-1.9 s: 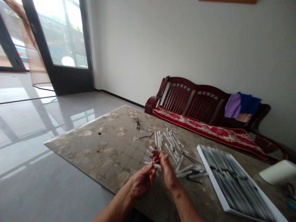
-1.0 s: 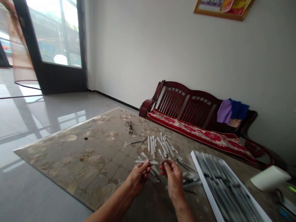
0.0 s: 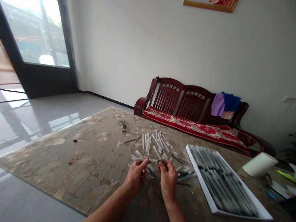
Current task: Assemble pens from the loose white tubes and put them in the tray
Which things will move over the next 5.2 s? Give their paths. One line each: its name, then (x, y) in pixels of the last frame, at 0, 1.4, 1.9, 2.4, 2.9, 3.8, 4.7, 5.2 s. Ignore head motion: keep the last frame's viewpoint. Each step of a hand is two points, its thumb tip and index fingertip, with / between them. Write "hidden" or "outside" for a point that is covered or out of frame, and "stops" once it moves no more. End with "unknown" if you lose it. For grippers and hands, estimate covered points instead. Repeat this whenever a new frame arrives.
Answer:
white translucent pen barrel: (146, 160) (146, 160) (147, 161) (148, 162) (148, 163) (149, 160) (138, 149) (142, 150)
left hand: (149, 159)/(147, 160) (151, 160)/(148, 160) (152, 160)/(150, 161) (152, 161)/(150, 163) (152, 161)/(150, 163) (150, 168)/(153, 164) (141, 147)/(141, 149) (142, 148)/(141, 150)
right hand: (161, 161)/(159, 161) (161, 161)/(159, 162) (162, 163)/(158, 165) (162, 165)/(159, 171) (162, 165)/(158, 172) (161, 160)/(161, 170) (163, 149)/(161, 151) (158, 156)/(154, 154)

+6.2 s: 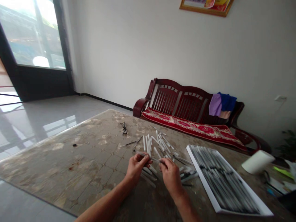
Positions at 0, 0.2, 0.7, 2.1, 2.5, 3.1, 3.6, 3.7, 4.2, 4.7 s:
white translucent pen barrel: (149, 157) (150, 157) (198, 156) hidden hidden hidden hidden hidden hidden hidden
white translucent pen barrel: hidden hidden hidden hidden (158, 172) (138, 150) (134, 151) (135, 151) (147, 155) (153, 159)
thin black ink refill: hidden hidden hidden hidden hidden hidden (161, 151) (157, 155) (164, 154) (168, 159)
clear pen cap: (158, 160) (160, 160) (206, 149) hidden hidden hidden hidden hidden hidden hidden
left hand: (150, 156)/(148, 156) (149, 155)/(147, 155) (155, 171)/(155, 165) (155, 183)/(155, 186) (160, 179)/(163, 174) (145, 152)/(145, 154) (140, 148)/(140, 152) (140, 149)/(140, 152) (146, 158)/(148, 157) (148, 162)/(151, 159)
right hand: (161, 163)/(158, 162) (159, 160)/(160, 159) (201, 149)/(197, 151) (178, 171)/(176, 172) (165, 173)/(164, 175) (164, 152)/(163, 152) (162, 153)/(160, 153) (161, 158)/(157, 157) (167, 155)/(162, 153) (175, 160)/(169, 160)

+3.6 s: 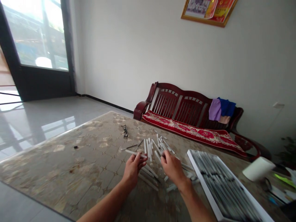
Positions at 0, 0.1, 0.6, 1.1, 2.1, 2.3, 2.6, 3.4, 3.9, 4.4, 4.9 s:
white translucent pen barrel: (136, 154) (136, 155) (148, 159) (154, 163) (155, 158) (150, 161) (145, 160) (142, 157) (136, 157) (121, 155) (130, 154)
thin black ink refill: (162, 155) (158, 159) (167, 158) (171, 164) hidden hidden hidden hidden hidden hidden hidden
left hand: (142, 152)/(141, 156) (142, 152)/(141, 156) (147, 162)/(150, 161) (149, 166)/(152, 163) (150, 164)/(148, 156) (154, 163)/(154, 166) (150, 158)/(147, 161) (146, 156)/(144, 158) (140, 153)/(138, 158) (125, 150)/(124, 155) (135, 152)/(134, 156)
right hand: (163, 157)/(161, 157) (163, 162)/(159, 161) (170, 159)/(164, 158) (177, 165)/(171, 165) (167, 156)/(164, 152) (159, 158)/(153, 151) (164, 152)/(158, 149) (165, 155)/(163, 154) (162, 148)/(160, 148) (141, 159)/(140, 148) (174, 179)/(177, 168)

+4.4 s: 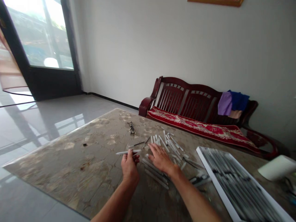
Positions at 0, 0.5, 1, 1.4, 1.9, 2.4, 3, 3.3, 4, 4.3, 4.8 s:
white translucent pen barrel: (129, 152) (138, 152) (140, 152) (141, 152) (143, 153) (150, 158) (150, 158) (151, 159) (152, 161) stops
left hand: (133, 147)/(132, 152) (143, 150)/(142, 153) (146, 152)/(144, 156) (146, 152)/(145, 155) (148, 152)/(144, 155) (154, 157)/(153, 160) (155, 159)/(152, 159) (157, 160)/(154, 160) (157, 161)/(154, 161) stops
right hand: (148, 156)/(147, 145) (184, 176)/(186, 165) (193, 210)/(200, 192) (173, 196)/(183, 183) (213, 181)/(207, 180) (213, 180)/(207, 180) (169, 164)/(166, 164) (167, 164)/(164, 163) (167, 163)/(163, 171) stops

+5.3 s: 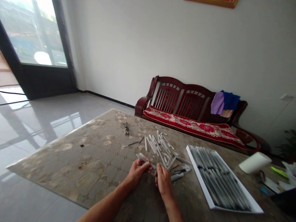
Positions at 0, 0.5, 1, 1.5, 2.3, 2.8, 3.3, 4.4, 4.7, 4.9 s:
white translucent pen barrel: (147, 162) (149, 162) (145, 161) (142, 154) (147, 156) (149, 158) (176, 156) hidden hidden hidden
clear pen cap: hidden hidden hidden hidden (157, 158) (156, 161) (187, 153) hidden hidden hidden
left hand: (151, 162)/(149, 163) (152, 164)/(150, 168) (148, 162)/(149, 161) (144, 153)/(146, 153) (147, 154)/(149, 156) (148, 156)/(148, 157) (150, 160)/(150, 156) (135, 157)/(137, 153) (135, 156)/(138, 153) (140, 155)/(141, 153)
right hand: (159, 163)/(156, 174) (161, 163)/(158, 174) (163, 162)/(160, 165) (169, 159)/(168, 158) (161, 158)/(157, 158) (156, 160)/(157, 164) (184, 153)/(178, 154) (166, 147)/(164, 148) (161, 148)/(160, 147) (161, 147)/(161, 147)

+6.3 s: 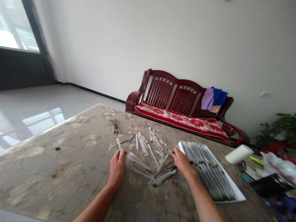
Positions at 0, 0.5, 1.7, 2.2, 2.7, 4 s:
white translucent pen barrel: (120, 147) (124, 147) (127, 148) (133, 149) (134, 158) (113, 138)
grey pen with black refill: (165, 178) (165, 178) (165, 178) (165, 178) (145, 180) (140, 171)
left hand: (125, 150)/(127, 156) (127, 151)/(129, 157) (131, 153)/(132, 158) (135, 156)/(136, 155) (135, 160)/(137, 152) (119, 155)/(121, 145)
right hand: (174, 154)/(172, 153) (173, 154)/(169, 153) (171, 151)/(169, 153) (178, 158)/(175, 152) (150, 180)/(150, 164) (154, 151)/(152, 144)

